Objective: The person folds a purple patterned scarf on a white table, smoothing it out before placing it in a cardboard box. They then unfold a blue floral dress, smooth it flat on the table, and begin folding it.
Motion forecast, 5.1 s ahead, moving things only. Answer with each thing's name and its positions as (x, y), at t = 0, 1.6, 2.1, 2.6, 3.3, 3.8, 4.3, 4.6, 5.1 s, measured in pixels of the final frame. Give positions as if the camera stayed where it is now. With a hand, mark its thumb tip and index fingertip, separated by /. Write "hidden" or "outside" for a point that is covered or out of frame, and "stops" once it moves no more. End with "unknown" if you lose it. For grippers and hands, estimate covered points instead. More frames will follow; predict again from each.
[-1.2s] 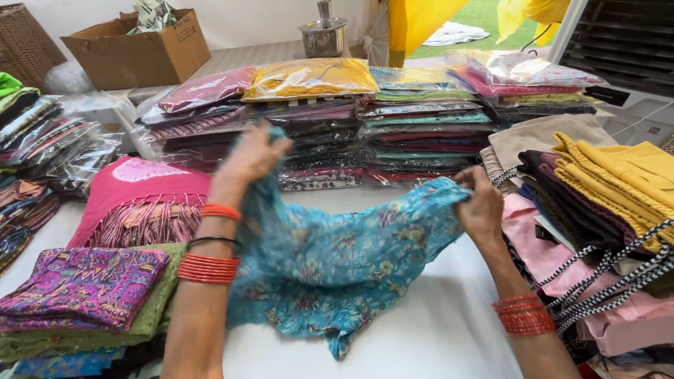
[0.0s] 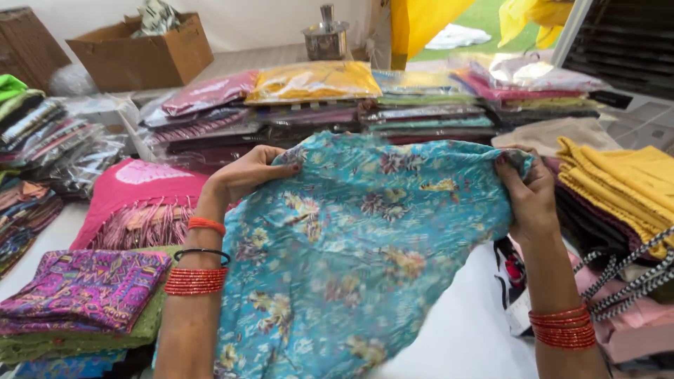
blue floral dress: (348, 247) (362, 291) (363, 293) (362, 277) (359, 260) (370, 282) (366, 298) (375, 286) (372, 299)
left hand: (299, 174)/(306, 173) (421, 346)/(427, 344) (316, 243)/(310, 224) (290, 226)/(291, 217) (294, 199)/(295, 193) (357, 270)/(348, 246) (301, 270)/(286, 245) (380, 325)/(363, 280) (320, 353)/(302, 291)
right hand: (497, 162)/(499, 153) (433, 187)/(440, 176) (385, 230)/(389, 220) (424, 209)/(429, 195) (424, 203)/(436, 195) (363, 266)/(366, 236) (444, 246)/(454, 226) (380, 310)/(384, 277) (468, 271)/(486, 250)

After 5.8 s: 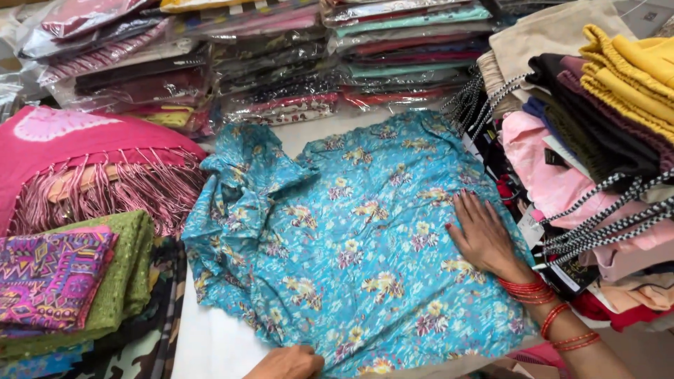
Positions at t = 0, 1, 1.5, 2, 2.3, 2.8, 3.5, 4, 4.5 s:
blue floral dress: (358, 242) (360, 213) (360, 223) (359, 232) (355, 221) (355, 227) (357, 222) (351, 227) (361, 228)
left hand: (314, 370)/(308, 370) (353, 124)/(352, 118) (369, 128)/(357, 118) (369, 132)/(360, 119) (391, 232)/(390, 218) (380, 335)/(382, 324) (380, 302)/(369, 248) (315, 342)/(299, 267) (333, 344)/(340, 331)

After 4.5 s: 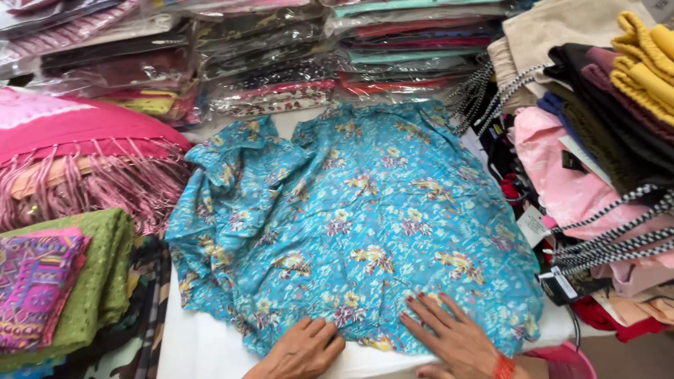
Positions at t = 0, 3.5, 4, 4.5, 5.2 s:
blue floral dress: (356, 230) (361, 206) (352, 205) (344, 206) (333, 188)
right hand: (421, 365)/(409, 313) (355, 229)/(349, 192) (379, 190)/(383, 158) (393, 161)/(397, 141) (402, 114)/(403, 100)

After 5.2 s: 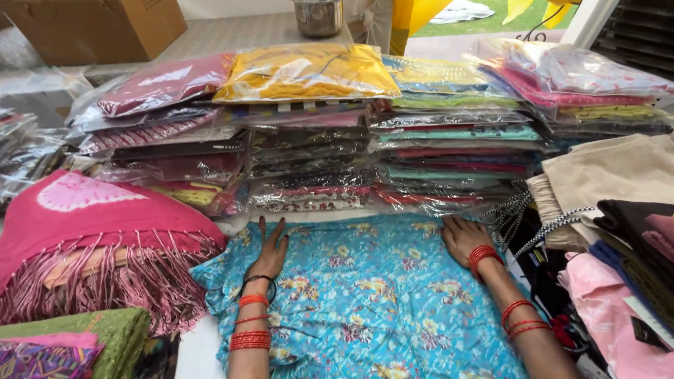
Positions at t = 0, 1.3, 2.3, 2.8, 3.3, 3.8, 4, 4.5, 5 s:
blue floral dress: (369, 300) (390, 351) (399, 360) (383, 363) (387, 348) (414, 332) (419, 350) (401, 369) (376, 337)
left hand: (285, 239)/(283, 220) outside/(385, 352) outside outside outside (231, 373)/(236, 368) (178, 362)/(187, 354) outside (235, 276)/(237, 270)
right hand: (445, 232)/(446, 217) outside/(381, 353) outside outside outside outside outside outside (405, 246)/(412, 228)

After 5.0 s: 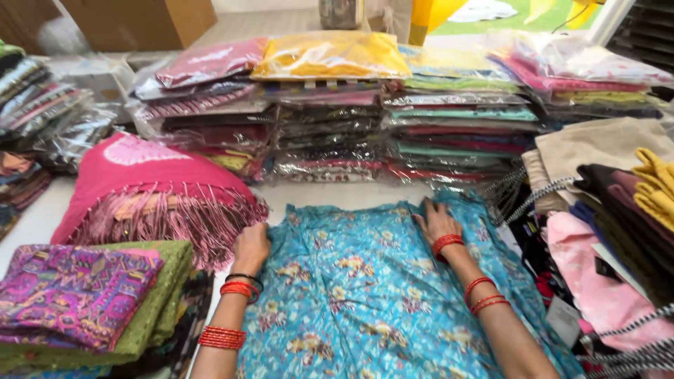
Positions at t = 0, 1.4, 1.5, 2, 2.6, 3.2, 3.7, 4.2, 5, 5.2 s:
blue floral dress: (384, 295) (380, 264) (378, 260) (375, 263) (381, 267) (374, 284) (381, 295) (377, 300) (375, 295) (370, 289)
left hand: (262, 235)/(263, 230) (294, 211)/(285, 193) (291, 211)/(282, 191) (293, 205)/(275, 186) (297, 209)/(282, 192) (291, 245)/(283, 224) (288, 244)/(275, 224) (308, 333)/(293, 285) outside/(365, 349) (266, 376)/(277, 348)
right hand: (416, 216)/(422, 200) (440, 204)/(442, 189) (449, 205)/(451, 193) (469, 191)/(478, 183) (471, 188)/(479, 183) (397, 252)/(404, 227) (490, 232)/(499, 220) (448, 316)/(457, 286) (429, 372)/(440, 330) outside/(550, 348)

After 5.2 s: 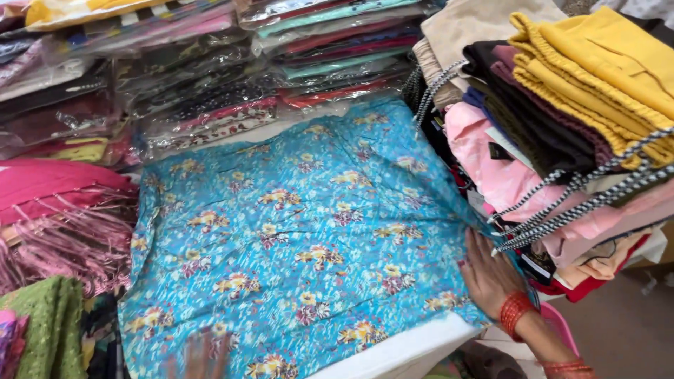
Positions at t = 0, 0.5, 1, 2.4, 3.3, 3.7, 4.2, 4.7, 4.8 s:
blue floral dress: (300, 237) (305, 246) (367, 250) (335, 214) (346, 202) (341, 203) (357, 230) (362, 250) (362, 250)
left hand: (228, 356)/(229, 328) outside outside (185, 181)/(180, 180) (243, 181)/(226, 163) (194, 175)/(176, 161) (261, 184)/(231, 160) (207, 260)/(192, 236) (203, 257)/(190, 233)
right hand: (457, 263)/(468, 228) (440, 308)/(430, 284) (546, 300)/(534, 276) (370, 117)/(376, 113) (322, 169)/(318, 143) (345, 132)/(347, 108) (330, 175)/(324, 149) (409, 197)/(414, 169) (413, 193)/(420, 163)

